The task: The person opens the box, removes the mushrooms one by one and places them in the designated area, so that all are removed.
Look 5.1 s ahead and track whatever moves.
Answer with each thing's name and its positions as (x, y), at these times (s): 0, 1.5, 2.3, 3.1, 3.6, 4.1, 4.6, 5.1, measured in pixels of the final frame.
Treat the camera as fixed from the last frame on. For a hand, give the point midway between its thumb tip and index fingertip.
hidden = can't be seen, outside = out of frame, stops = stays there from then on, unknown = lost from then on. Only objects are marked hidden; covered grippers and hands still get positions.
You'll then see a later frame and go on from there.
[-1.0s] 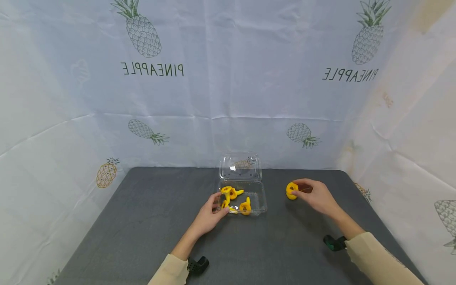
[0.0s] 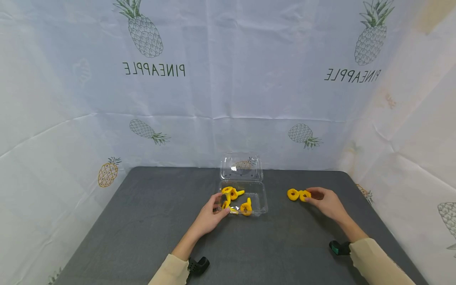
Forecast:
right hand: (307, 197) (301, 190) (275, 196) (255, 197) (247, 200) (244, 203) (240, 201) (242, 206)

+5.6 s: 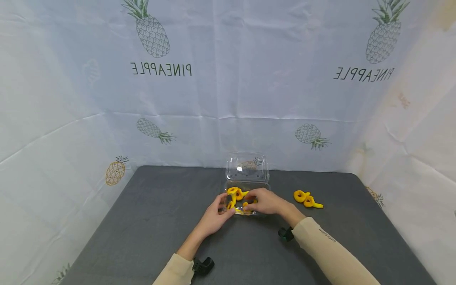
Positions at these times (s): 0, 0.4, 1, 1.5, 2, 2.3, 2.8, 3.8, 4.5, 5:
yellow toy mushroom: (249, 208) (248, 207) (248, 203) (255, 199) (268, 201) (277, 202) (293, 198) (320, 191) (319, 197) (320, 197)
right hand: (243, 207) (241, 208) (243, 200) (252, 198) (265, 200) (275, 202) (294, 198) (322, 189) (320, 196) (322, 191)

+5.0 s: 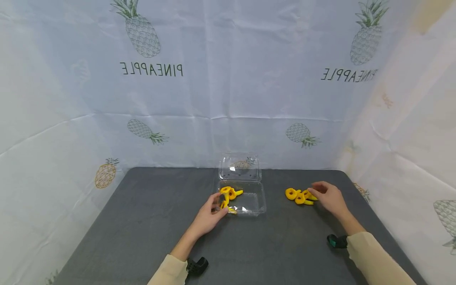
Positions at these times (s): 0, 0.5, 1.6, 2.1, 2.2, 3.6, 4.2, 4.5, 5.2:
yellow toy mushroom: (226, 207) (226, 207) (226, 207) (226, 207) (226, 207) (226, 207) (225, 205) (226, 204) (232, 197)
right hand: (312, 189) (300, 184) (266, 182) (251, 186) (247, 189) (224, 201) (220, 205) (222, 202) (230, 196)

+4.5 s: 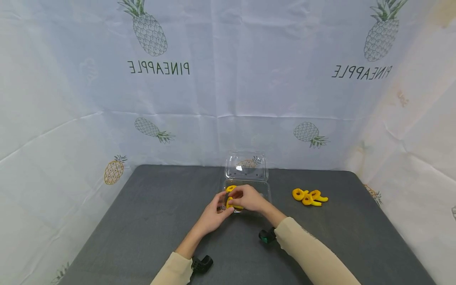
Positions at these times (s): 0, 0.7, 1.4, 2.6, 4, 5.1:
yellow toy mushroom: (232, 203) (238, 197) (251, 194) (282, 197) (304, 206) (303, 209)
right hand: (228, 202) (236, 196) (249, 193) (283, 197) (305, 205) (304, 204)

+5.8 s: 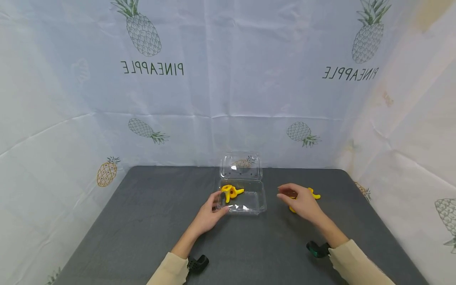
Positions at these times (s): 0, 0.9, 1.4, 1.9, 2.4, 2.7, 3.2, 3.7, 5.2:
yellow toy mushroom: (227, 191) (227, 191) (227, 191) (227, 191) (227, 191) (227, 190) (227, 190) (228, 190) (254, 190)
right hand: (280, 195) (255, 188) (244, 187) (236, 188) (230, 189) (227, 189) (225, 189) (227, 188) (254, 189)

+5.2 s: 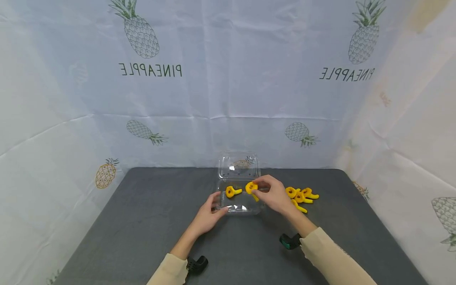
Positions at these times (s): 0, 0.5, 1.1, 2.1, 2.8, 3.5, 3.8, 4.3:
yellow toy mushroom: (252, 190) (266, 191) (286, 195) (308, 202) (310, 206) (311, 207) (311, 207) hidden
right hand: (252, 189) (266, 191) (287, 196) (310, 202) (313, 206) (313, 202) (308, 197) (289, 192)

